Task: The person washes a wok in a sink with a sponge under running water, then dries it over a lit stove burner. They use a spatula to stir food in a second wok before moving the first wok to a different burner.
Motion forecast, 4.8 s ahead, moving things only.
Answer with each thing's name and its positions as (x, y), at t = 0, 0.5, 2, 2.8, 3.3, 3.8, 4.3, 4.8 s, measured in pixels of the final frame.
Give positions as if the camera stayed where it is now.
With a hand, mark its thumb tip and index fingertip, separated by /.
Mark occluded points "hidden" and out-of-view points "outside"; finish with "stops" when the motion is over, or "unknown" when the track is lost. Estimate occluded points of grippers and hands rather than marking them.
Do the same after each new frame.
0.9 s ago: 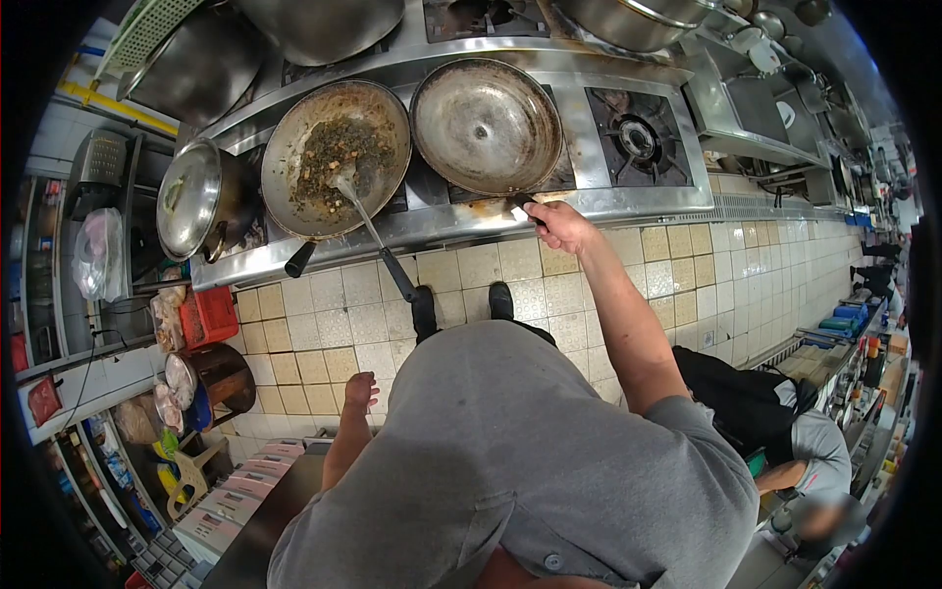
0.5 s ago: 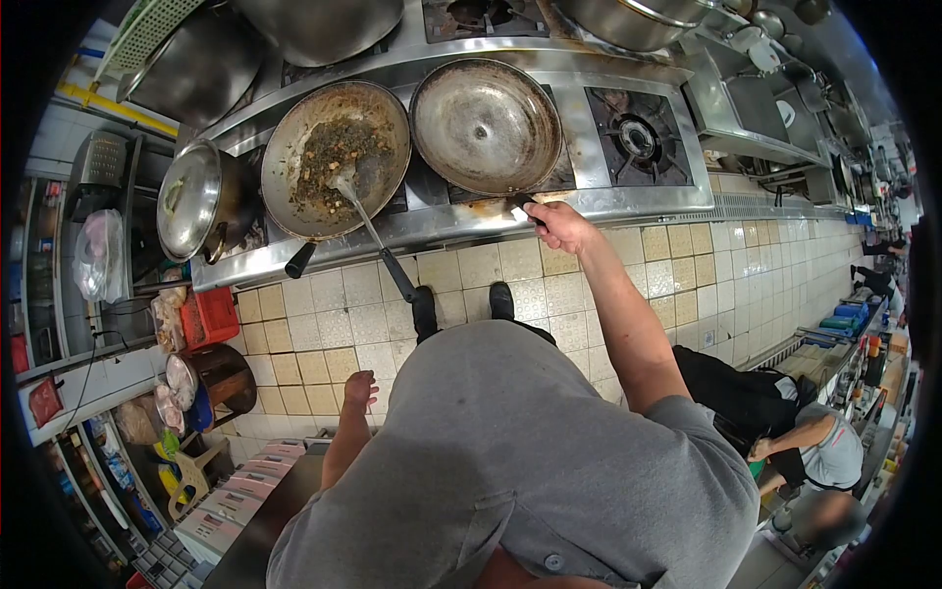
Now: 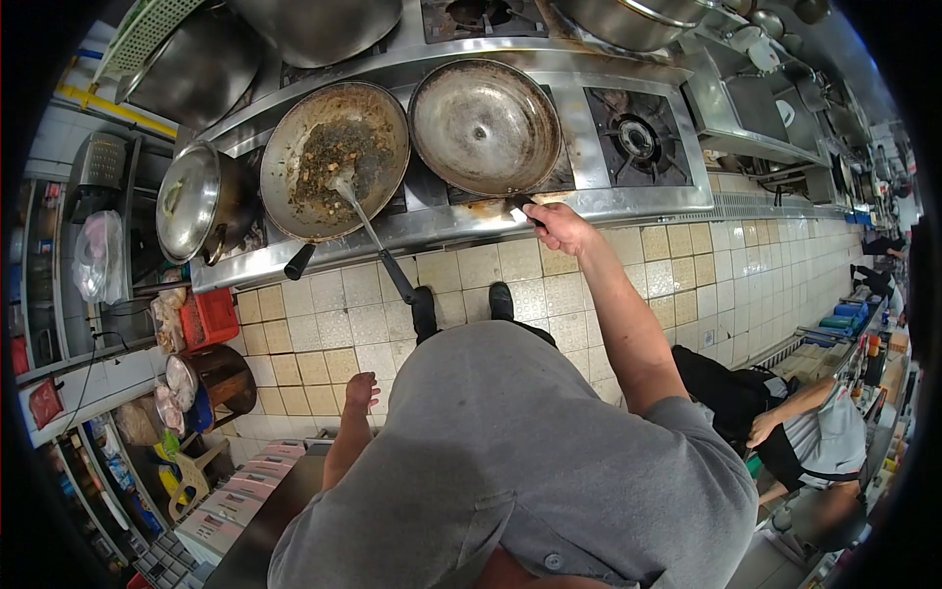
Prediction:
empty metal wok with black handle: (486, 127) (486, 127) (485, 128) (515, 131) stops
left hand: (371, 370)/(374, 370) (373, 369)/(375, 370) (372, 365)/(373, 365) (351, 353)/(352, 355) (417, 334)/(411, 330) (507, 235)/(490, 233) (498, 231)/(492, 236) (500, 232)/(490, 233)
right hand: (526, 202)/(536, 220) (526, 203)/(535, 220) (530, 204)/(535, 219) (508, 207)/(513, 228) (516, 208)/(524, 242) (603, 366)/(598, 369) (560, 411)/(556, 412) (551, 409)/(546, 410)

